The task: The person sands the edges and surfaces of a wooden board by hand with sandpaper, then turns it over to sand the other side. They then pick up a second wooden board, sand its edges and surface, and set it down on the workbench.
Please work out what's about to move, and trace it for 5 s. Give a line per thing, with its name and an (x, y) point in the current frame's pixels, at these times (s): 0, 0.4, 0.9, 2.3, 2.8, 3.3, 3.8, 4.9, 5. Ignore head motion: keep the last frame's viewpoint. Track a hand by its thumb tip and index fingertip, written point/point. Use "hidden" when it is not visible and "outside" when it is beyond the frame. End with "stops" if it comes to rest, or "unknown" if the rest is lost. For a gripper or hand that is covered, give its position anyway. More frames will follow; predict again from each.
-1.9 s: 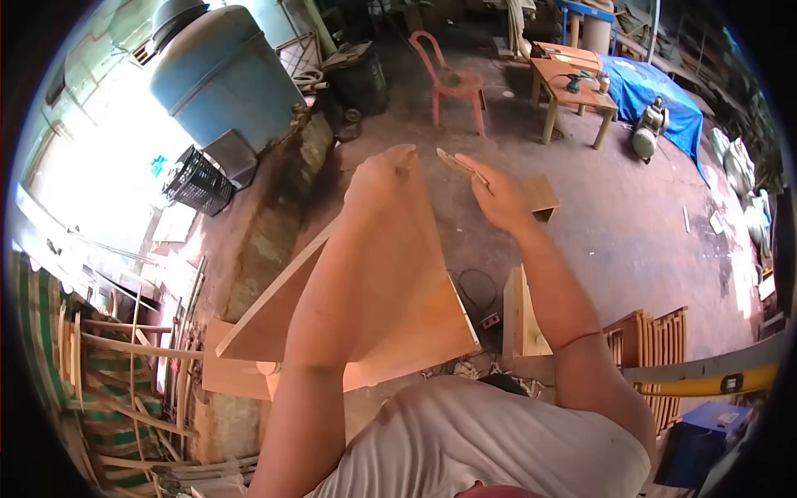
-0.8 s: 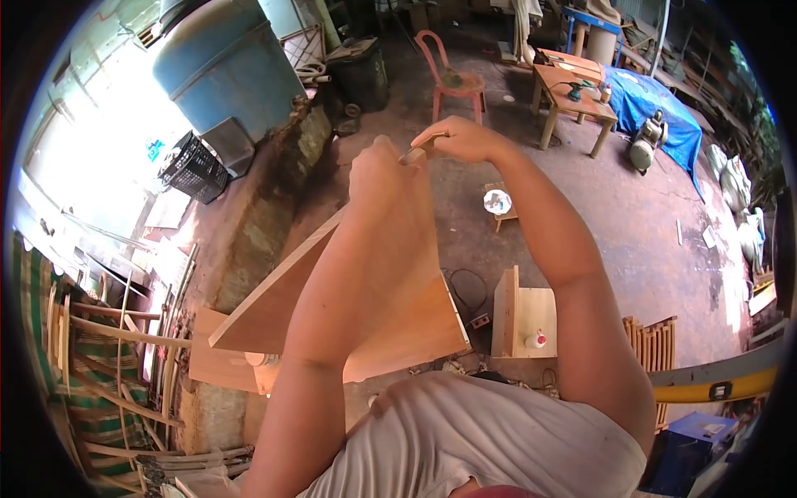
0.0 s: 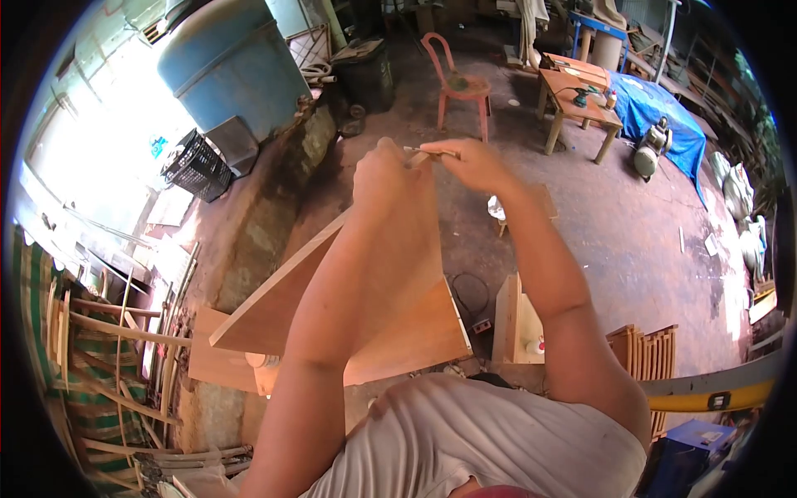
large rectangular plywood board: (384, 268) (405, 283) hidden hidden (323, 283) (296, 299) (278, 300) (324, 287) (328, 284)
folded half-round sandpaper: (423, 156) (456, 172) (517, 289) (527, 369) (443, 268) (219, 288) (204, 297) (335, 183) (398, 138)
left hand: (419, 171)/(394, 159) (427, 164)/(413, 156) unknown
right hand: (443, 163)/(421, 151) (481, 191)/(468, 167) (521, 307)/(519, 282) (533, 392)/(535, 366) (450, 293)/(450, 261) (239, 325)/(221, 306) (226, 325)/(206, 308) (342, 203)/(335, 180) (396, 159)/(389, 136)

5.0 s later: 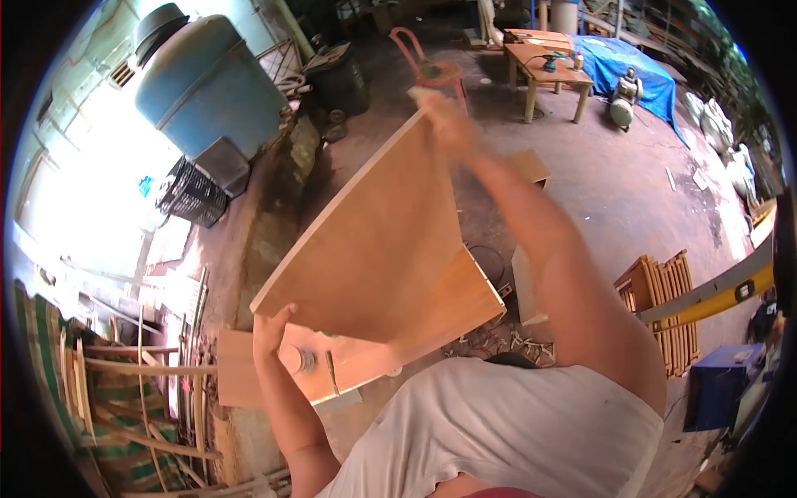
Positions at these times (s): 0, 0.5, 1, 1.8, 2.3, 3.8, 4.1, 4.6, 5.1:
large rectangular plywood board: (374, 247) (364, 256) (316, 276) (329, 329) (308, 320) (310, 282) (290, 280) (295, 266) (296, 270)
folded half-round sandpaper: (423, 97) (244, 296) (235, 314) (247, 313) (376, 336) (262, 317) (247, 300) stops
left hand: (294, 308)/(285, 289) (290, 304)/(283, 286) (293, 305)/(290, 288) (297, 308)/(304, 300) (288, 316)/(286, 295) (288, 311)/(287, 279) (289, 314)/(291, 291) (304, 315)/(308, 297) (304, 317)/(307, 296)
right hand: (425, 114)/(415, 97) (280, 313)/(253, 305) (272, 328)/(239, 320) (276, 345)/(250, 326) (409, 371)/(375, 350) (295, 354)/(265, 334) (273, 341)/(249, 319) (271, 338)/(249, 314) (276, 342)/(251, 321)

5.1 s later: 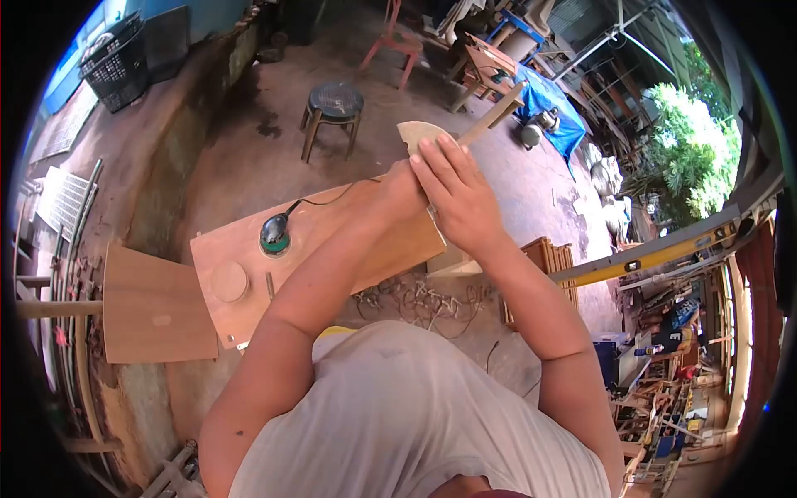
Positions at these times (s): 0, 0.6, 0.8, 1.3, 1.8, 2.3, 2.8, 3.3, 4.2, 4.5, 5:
large rectangular plywood board: (473, 132) (460, 125) (462, 128) (463, 133) (462, 149) (463, 160) (456, 154) (456, 166) (425, 186) (426, 187) (442, 160)
folded half-round sandpaper: (421, 137) (427, 135) (424, 136) (468, 154) (434, 135) (494, 95) (532, 84) (464, 121) (395, 129) (393, 126) (427, 91)
left hand: (441, 182)/(449, 162) (426, 165)/(434, 143) (429, 172)/(437, 156) (431, 178)/(439, 151) (421, 186)/(437, 147) (421, 185)/(425, 172) (398, 202)/(401, 187) (428, 181)/(414, 164) (413, 159)/(409, 145) (418, 166)/(415, 159) (425, 152)/(415, 132)
right hand: (445, 196)/(424, 161) (448, 193)/(429, 156) (445, 190)/(425, 156) (477, 206)/(473, 168) (440, 179)/(442, 146) (488, 121)/(485, 101) (533, 98)/(527, 85) (480, 134)/(465, 119) (435, 156)/(411, 146) (431, 159)/(408, 141) (451, 100)/(427, 86)

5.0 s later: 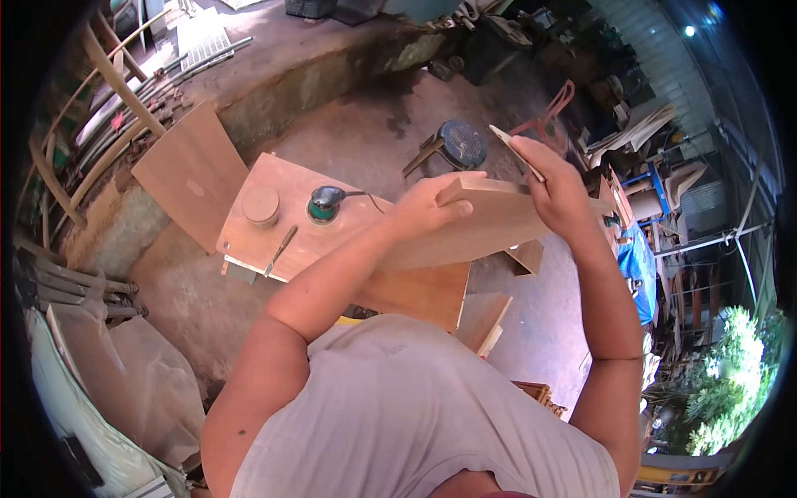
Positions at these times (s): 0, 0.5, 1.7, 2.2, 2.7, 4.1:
large rectangular plywood board: (486, 224) (492, 221) (479, 230) (470, 231) (491, 230) (532, 231)
folded half-round sandpaper: (513, 149) (518, 154) (464, 180) (469, 159) (451, 158) hidden
left hand: (471, 203)/(480, 184) (461, 164)/(481, 177) (471, 211)/(469, 197) (461, 199)/(455, 194) (467, 199)/(463, 181) (457, 218)/(449, 195)
right hand: (531, 173)/(515, 144) (533, 176)/(522, 146) (482, 204)/(465, 177) (489, 205)/(464, 182) (480, 211)/(459, 186) (540, 217)/(541, 202)

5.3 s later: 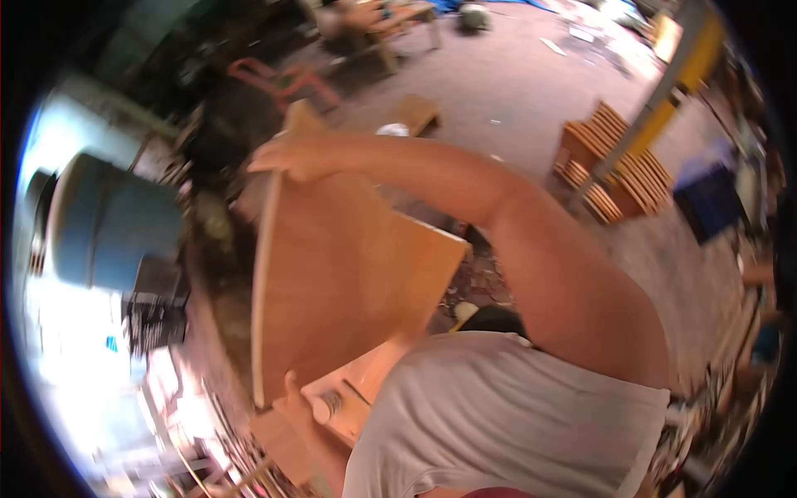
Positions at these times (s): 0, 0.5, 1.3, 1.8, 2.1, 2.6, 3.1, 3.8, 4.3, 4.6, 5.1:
large rectangular plywood board: (324, 268) (330, 293) (312, 297) (349, 255) (341, 243) (329, 247) (326, 243) (323, 241) (320, 239) (320, 241) (292, 327)
left hand: (293, 372)/(284, 365) (294, 372)/(283, 356) (286, 367)/(278, 359) (244, 379)/(238, 359) (244, 381)/(238, 360) (237, 378)/(233, 356) (233, 379)/(228, 354) unknown
right hand: (288, 169)/(257, 172) (297, 180)/(275, 181) (268, 346)/(248, 350) (224, 303)/(222, 300) (219, 282)/(214, 281) (224, 282)/(221, 278) (225, 284)/(220, 277) (222, 280)/(219, 274) (220, 277)/(219, 273) (218, 278)/(220, 273) (220, 331)/(208, 338)

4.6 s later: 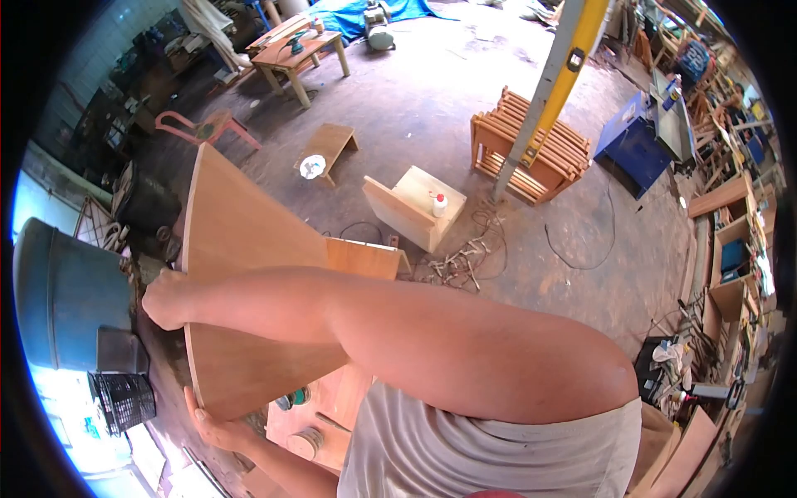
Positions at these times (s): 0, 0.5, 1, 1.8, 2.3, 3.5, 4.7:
large rectangular plywood board: (253, 261) (241, 349) (254, 375) (235, 371) (228, 324) (235, 320) hidden
folded half-round sandpaper: hidden (173, 385) (211, 430) (203, 388) (203, 197) hidden hidden
left hand: (194, 411)/(185, 390) (226, 388)/(225, 384) (230, 390)/(225, 385) (236, 389)/(231, 383) (244, 389)/(237, 383) (230, 394)/(214, 389) unknown
right hand: (165, 313)/(167, 309) (173, 363)/(165, 374) (210, 414)/(204, 420) (217, 364)/(201, 375) (211, 189)/(204, 195) (229, 454)/(222, 453) unknown

